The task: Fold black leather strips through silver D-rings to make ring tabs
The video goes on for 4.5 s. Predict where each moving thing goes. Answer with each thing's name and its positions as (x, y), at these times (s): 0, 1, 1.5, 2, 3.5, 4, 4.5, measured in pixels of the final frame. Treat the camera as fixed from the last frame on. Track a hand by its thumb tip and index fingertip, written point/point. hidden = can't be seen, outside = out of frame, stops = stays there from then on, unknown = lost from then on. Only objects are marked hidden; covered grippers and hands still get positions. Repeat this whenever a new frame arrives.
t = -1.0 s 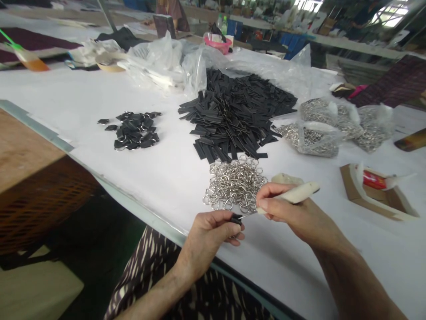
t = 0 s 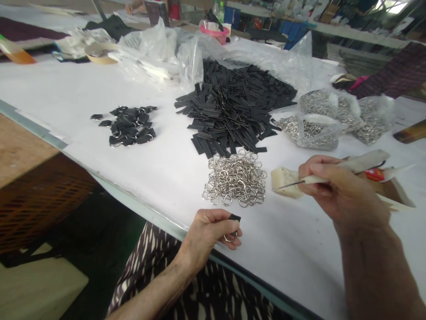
white-handled awl: (339, 169) hidden hidden (303, 177) hidden hidden (233, 188)
folded black leather tab with D-ring: (234, 223) hidden hidden (218, 204) hidden hidden hidden

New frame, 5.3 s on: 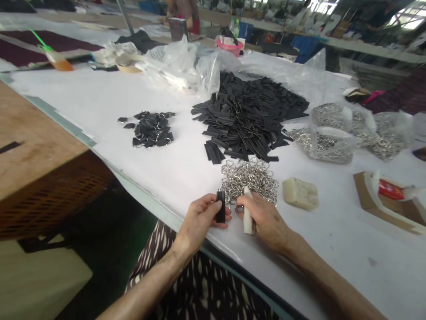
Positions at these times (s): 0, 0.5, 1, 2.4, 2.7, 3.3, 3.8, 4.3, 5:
white-handled awl: (248, 209) (266, 203) (265, 213) (271, 217) (268, 221) (263, 224) (263, 225) (264, 228) (260, 221)
black leather strip: (220, 207) (224, 214) (232, 222) (229, 220) (230, 222) (231, 229) (234, 228) (236, 227) (231, 220)
silver D-ring: hidden (242, 206) (242, 207) (242, 204) (241, 205) (238, 208) (238, 207) (237, 207) (231, 219)
left hand: (226, 203)/(226, 206) (230, 210)/(233, 214) (238, 226)/(243, 220) (234, 222)/(234, 218) (235, 225)/(236, 223) (235, 230)/(239, 227) (236, 227)/(237, 221) (238, 227)/(238, 221) (233, 220)/(239, 210)
right hand: (245, 212)/(238, 212) (248, 203)/(251, 199) (249, 210)/(247, 204) (252, 210)/(252, 202) (250, 211)/(250, 203) (248, 218)/(242, 215) (250, 219)/(245, 221) (250, 222)/(246, 224) (242, 213)/(244, 208)

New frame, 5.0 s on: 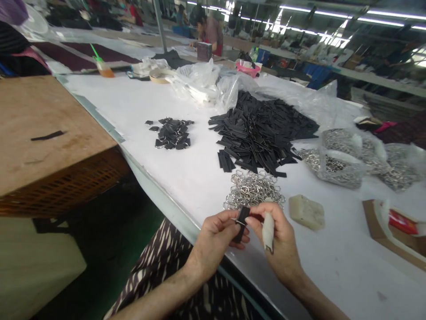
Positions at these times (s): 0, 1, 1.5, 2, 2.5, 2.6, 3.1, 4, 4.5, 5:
white-handled awl: (268, 228) (250, 242) (270, 227) (267, 225) (268, 227) (267, 228) (265, 230) (265, 230) (267, 230) (327, 213)
black leather strip: (240, 224) (231, 217) (242, 214) (241, 216) (242, 219) (241, 219) (240, 220) (241, 222) (240, 223) (238, 220)
silver D-ring: (240, 223) (233, 218) (243, 221) (243, 222) (241, 224) hidden hidden hidden hidden (238, 229)
left hand: (243, 225)/(248, 216) (234, 211)/(232, 218) (244, 221)/(250, 223) (244, 222)/(249, 228) (245, 225)/(248, 229) (246, 226)/(252, 225) (245, 225)/(248, 229) (247, 226)/(249, 231) (244, 225)/(247, 231) (243, 219)/(243, 226)
right hand: (251, 219)/(254, 214) (244, 235)/(235, 240) (251, 222)/(258, 220) (249, 223)/(256, 216) (249, 224)/(256, 219) (249, 225)/(256, 220) (249, 225)/(253, 221) (249, 225)/(253, 224) (251, 225)/(256, 224) (304, 207)/(296, 205)

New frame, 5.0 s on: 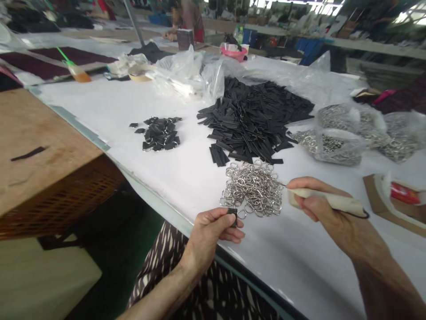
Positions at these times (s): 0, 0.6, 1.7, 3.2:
white-handled awl: (323, 199) (347, 180) (351, 194) (332, 185)
black leather strip: (232, 217) (245, 208) (252, 215) (254, 227)
silver D-ring: (233, 226) hidden (253, 224) hidden
left hand: (237, 215)/(239, 222) (251, 210)/(251, 214) (256, 216)/(259, 222) (259, 227)/(261, 239)
right hand: (299, 195)/(292, 193) (332, 182)/(337, 193) (320, 189)/(319, 202) (307, 183)/(312, 198)

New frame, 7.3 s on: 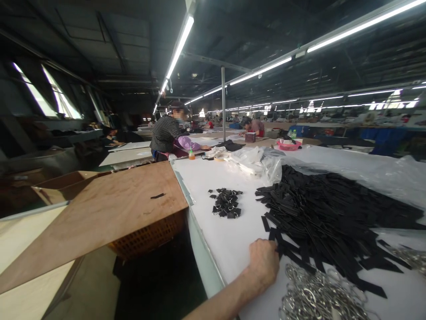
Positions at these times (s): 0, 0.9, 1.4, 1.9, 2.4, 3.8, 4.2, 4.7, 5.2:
black leather strip: (274, 240) (311, 305) outside outside outside outside outside outside (319, 318)
silver D-ring: hidden outside outside outside outside outside (344, 317) outside (320, 317)
left hand: (276, 254)/(280, 257) (320, 304)/(309, 292) outside/(338, 319) outside/(337, 319) outside outside/(353, 319) outside outside/(336, 319) (319, 319)/(319, 307)

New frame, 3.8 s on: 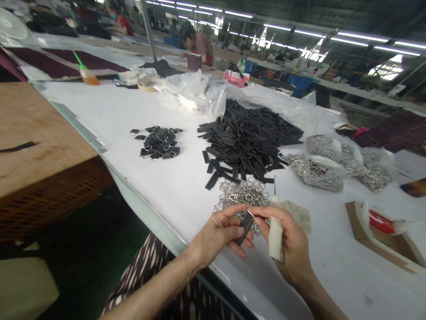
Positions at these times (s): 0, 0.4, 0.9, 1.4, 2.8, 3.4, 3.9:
white-handled awl: (276, 229) (271, 233) (264, 237) (248, 244) (250, 242) (265, 227) (264, 227)
black leather strip: (244, 228) (242, 228) (238, 222) (231, 219) (233, 220) (241, 216) (240, 216)
silver D-ring: (250, 214) (247, 211) (238, 219) (232, 217) (233, 228) (240, 221) (241, 221)
left hand: (247, 230)/(252, 209) (247, 228)/(249, 213) (243, 223)/(242, 214) (231, 220)/(232, 212) (239, 218)/(232, 214) (248, 224)/(246, 216) (244, 222)/(243, 220)
right hand: (259, 223)/(256, 212) (256, 224)/(254, 213) (253, 230)/(246, 218) (243, 237)/(232, 238) (241, 238)/(234, 244) (251, 221)/(255, 218) (249, 222)/(253, 215)

